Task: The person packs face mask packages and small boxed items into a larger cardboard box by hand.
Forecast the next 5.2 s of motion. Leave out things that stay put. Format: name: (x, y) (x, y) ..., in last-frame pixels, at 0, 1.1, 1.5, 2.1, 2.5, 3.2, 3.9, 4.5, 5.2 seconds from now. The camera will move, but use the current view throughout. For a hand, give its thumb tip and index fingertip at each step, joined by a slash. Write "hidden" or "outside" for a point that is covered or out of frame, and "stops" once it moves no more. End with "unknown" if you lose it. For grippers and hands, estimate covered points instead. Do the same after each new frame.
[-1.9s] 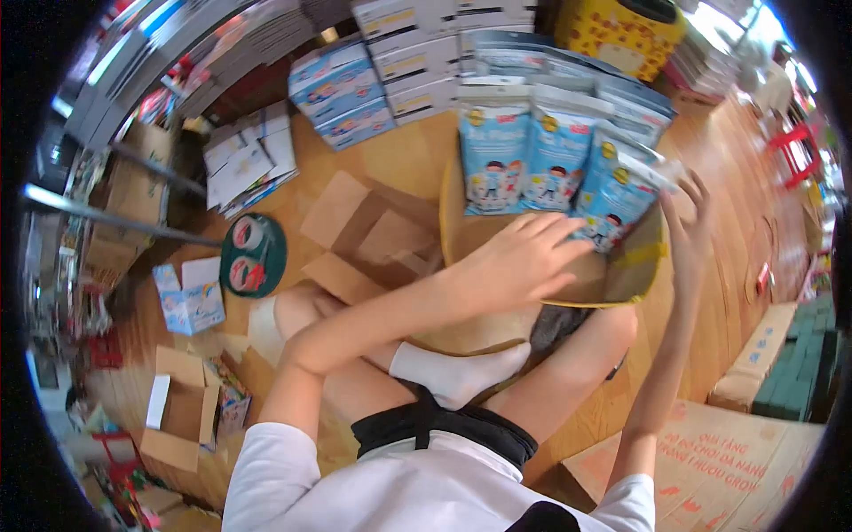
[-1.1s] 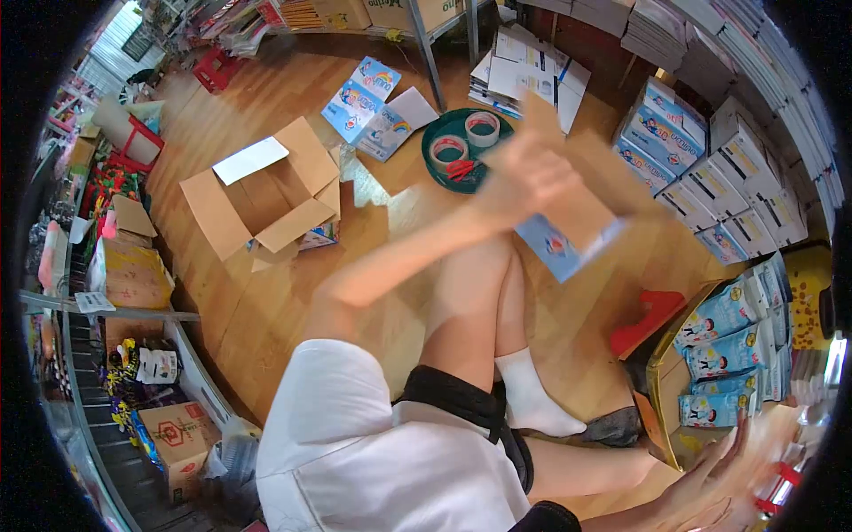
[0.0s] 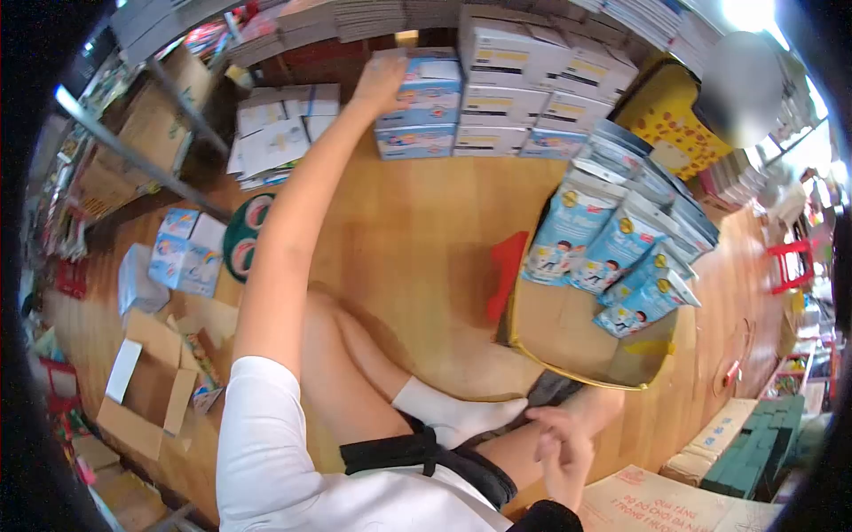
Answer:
blue and white cardboard mask box: (418, 90) (414, 308) (403, 308) stops
blue kids mask packet: hidden hidden hidden hidden hidden (404, 306) (404, 306) (399, 306) (401, 323)
left hand: (404, 106)/(407, 59) (369, 325)/(389, 290) (364, 338)/(379, 295) (354, 379)/(345, 369) (384, 358)/(390, 334) (368, 286)/(355, 262) (421, 338)/(451, 293) (437, 315)/(434, 311) (375, 301)/(381, 283)
right hand: (543, 434)/(540, 418) (442, 342)/(453, 308) (437, 326)/(434, 303) (467, 259)/(469, 250) (396, 329)/(399, 311) (431, 353)/(454, 322) (428, 355)/(464, 329) (423, 346)/(460, 322) (420, 364)/(459, 326)

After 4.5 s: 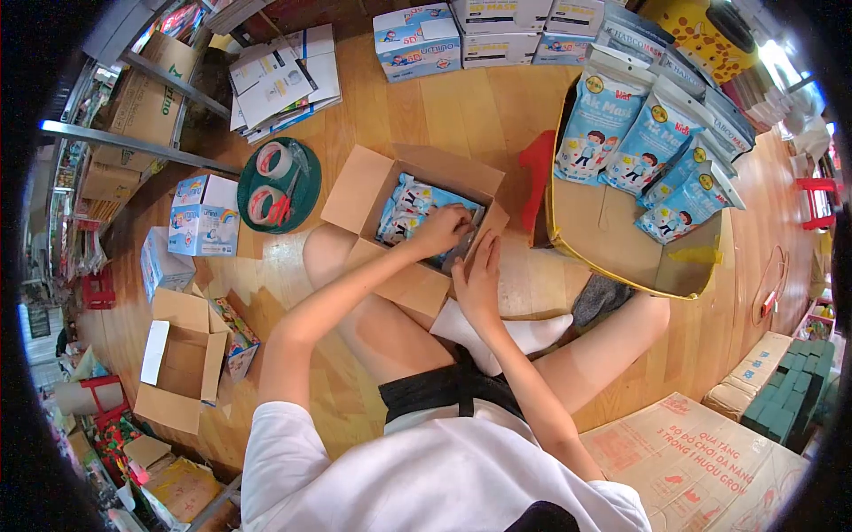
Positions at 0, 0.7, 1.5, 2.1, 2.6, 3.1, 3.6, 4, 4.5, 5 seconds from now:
blue kids mask packet: (423, 213) (419, 206) (555, 332) (539, 327) (530, 318) (664, 365) (749, 279) (668, 186) (638, 185) (662, 183)
blue kids mask packet: hidden (416, 244) (434, 295) (462, 291) (443, 254) (543, 307) (703, 223) (605, 138) (575, 144) (589, 147)
left hand: (469, 227)/(464, 224) (394, 206)/(400, 187) (463, 278)/(425, 190) (484, 251)/(499, 265) (499, 256)/(506, 260) (632, 338)/(607, 244) (695, 344)/(694, 261) (636, 217)/(627, 137) (590, 157)/(584, 115) (588, 151)/(571, 113)
right hand: (456, 261)/(493, 230) (454, 278)/(493, 232) (502, 321)/(507, 274) (515, 309)/(510, 275) (504, 289)/(501, 269) (581, 351)/(600, 296) (768, 274)/(762, 236) (683, 163)/(679, 143) (651, 164)/(648, 144) (684, 178)/(686, 159)

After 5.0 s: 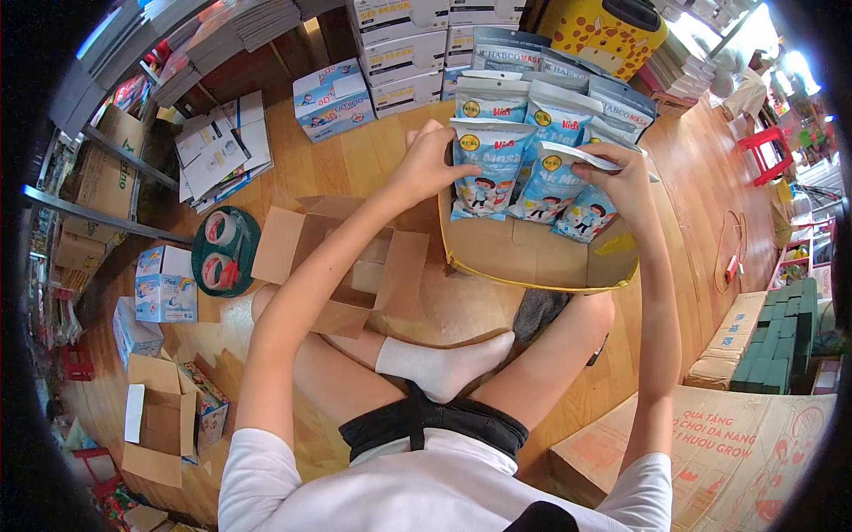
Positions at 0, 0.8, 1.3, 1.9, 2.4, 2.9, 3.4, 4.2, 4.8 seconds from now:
blue and white cardboard mask box: (341, 263) (341, 263) (341, 263) (341, 263) (341, 263) (341, 263) (341, 257) (105, 322) (122, 314)
blue kids mask packet: (591, 210) (591, 210) (591, 210) (603, 193) (605, 187) (595, 195) stops
blue kids mask packet: (554, 184) (548, 174) (552, 160) (550, 170) stops
left hand: (476, 173)/(456, 142) (486, 165)/(475, 121) (489, 160)/(468, 107) (511, 241)/(526, 226) (511, 239)/(523, 224) (342, 302)/(336, 261) (344, 335)/(349, 295) (138, 317)/(124, 315) (229, 189)/(210, 168)
right hand: (577, 171)/(575, 153) (569, 164)/(581, 143) (521, 207)/(518, 183) (567, 247)/(570, 243) (565, 236)/(573, 231) (554, 272)/(556, 257) (447, 289)/(441, 276) (434, 290)/(424, 279) (373, 299)/(360, 286)

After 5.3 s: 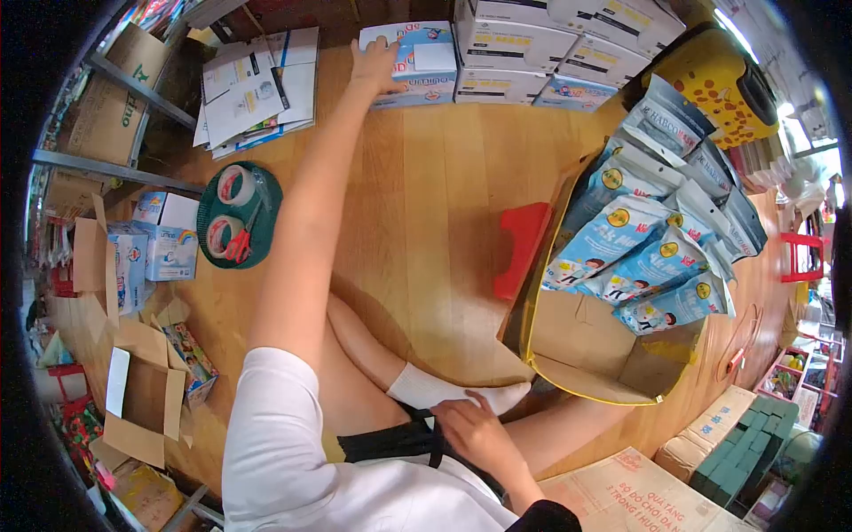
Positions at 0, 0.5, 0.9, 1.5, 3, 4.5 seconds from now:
blue and white cardboard mask box: (410, 64) (407, 294) (388, 315) (389, 314) (394, 307) (402, 307)
blue kids mask packet: hidden hidden hidden (381, 349) (381, 349) (323, 315)
left hand: (400, 95)/(395, 44) (362, 295)/(394, 275) (356, 325)/(377, 311) (340, 377)/(338, 361) (400, 291)/(416, 256) (336, 303)/(334, 284)
right hand: (445, 426)/(438, 414) (433, 361)/(443, 329) (408, 330)/(421, 291) (453, 269)/(458, 264) (418, 355)/(446, 332) (402, 317)/(400, 304)

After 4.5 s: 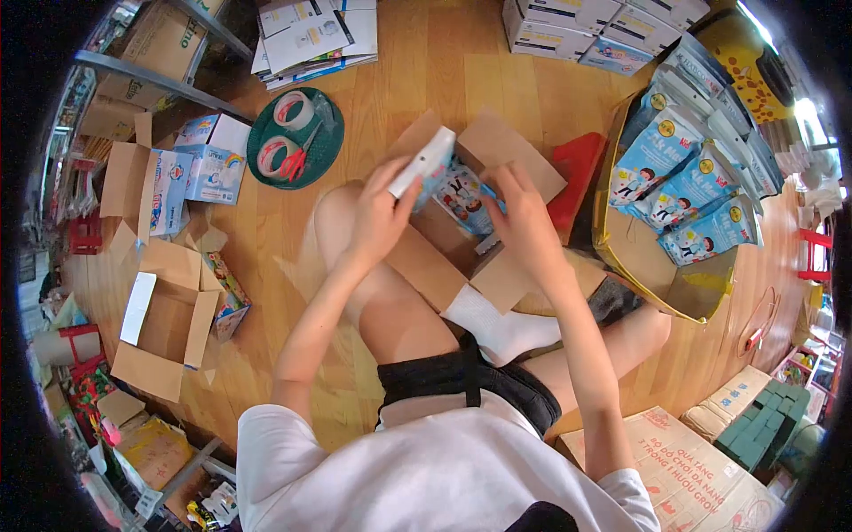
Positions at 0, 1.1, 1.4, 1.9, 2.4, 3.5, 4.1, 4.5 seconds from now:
blue kids mask packet: (426, 170) (417, 173) (435, 182) (438, 185) (438, 186) (436, 185) stops
blue kids mask packet: (466, 199) (482, 198) (667, 232) (762, 256) (728, 254) (708, 253) (708, 245) (708, 246)
left hand: (419, 185)/(418, 170) (398, 185)/(396, 171) (403, 186)/(403, 173) (409, 191)/(407, 180) stops
right hand: (486, 200)/(485, 186) (505, 221)/(494, 203) (651, 259)/(677, 237) (812, 290)/(822, 257) (779, 266)/(783, 244) (666, 278)/(667, 256) (668, 263)/(672, 252) (666, 271)/(667, 253)

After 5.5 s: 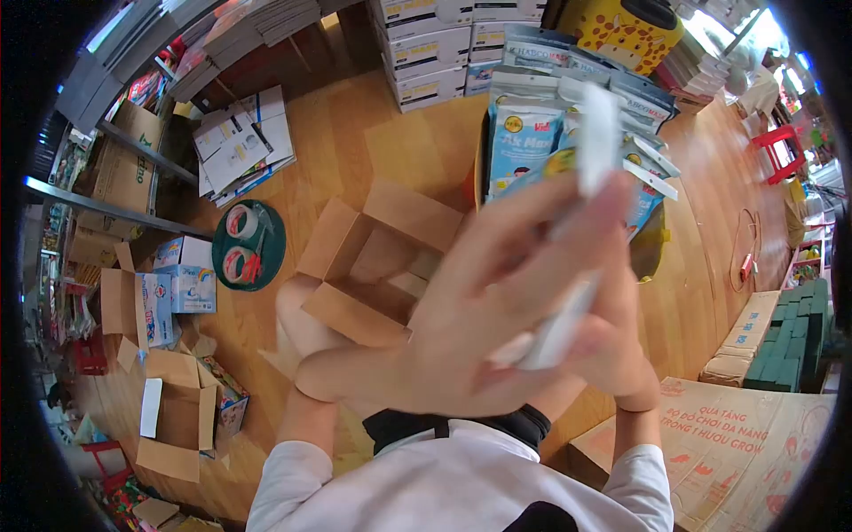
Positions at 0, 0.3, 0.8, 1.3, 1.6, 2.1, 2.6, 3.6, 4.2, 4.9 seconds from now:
blue and white cardboard mask box: (379, 263) (379, 263) (379, 263) (379, 263) (379, 263) (379, 263) (379, 263) (379, 263) (379, 263) (255, 253)
blue kids mask packet: (579, 213) (620, 188) (572, 192) (575, 185) stops
blue kids mask packet: (644, 199) (644, 199) (644, 199) (644, 199) (630, 223) (629, 221) (628, 212) (621, 205) stops
left hand: (572, 336)/(571, 164) (608, 209)/(601, 73) (578, 177)/(576, 164) (588, 159)/(597, 127) (586, 217)/(604, 195) (582, 255)/(592, 240) (580, 257)/(585, 242) (577, 271)/(611, 256) (413, 156)/(409, 142) (205, 255)/(214, 250)
right hand: (527, 294)/(572, 188) (627, 217)/(624, 168) (616, 216)/(628, 180) (584, 249)/(584, 230) (620, 234)/(640, 214) (629, 218)/(637, 212) (640, 206)/(641, 199) (644, 205)/(649, 192) (691, 248)/(706, 229) (692, 264)/(694, 241)

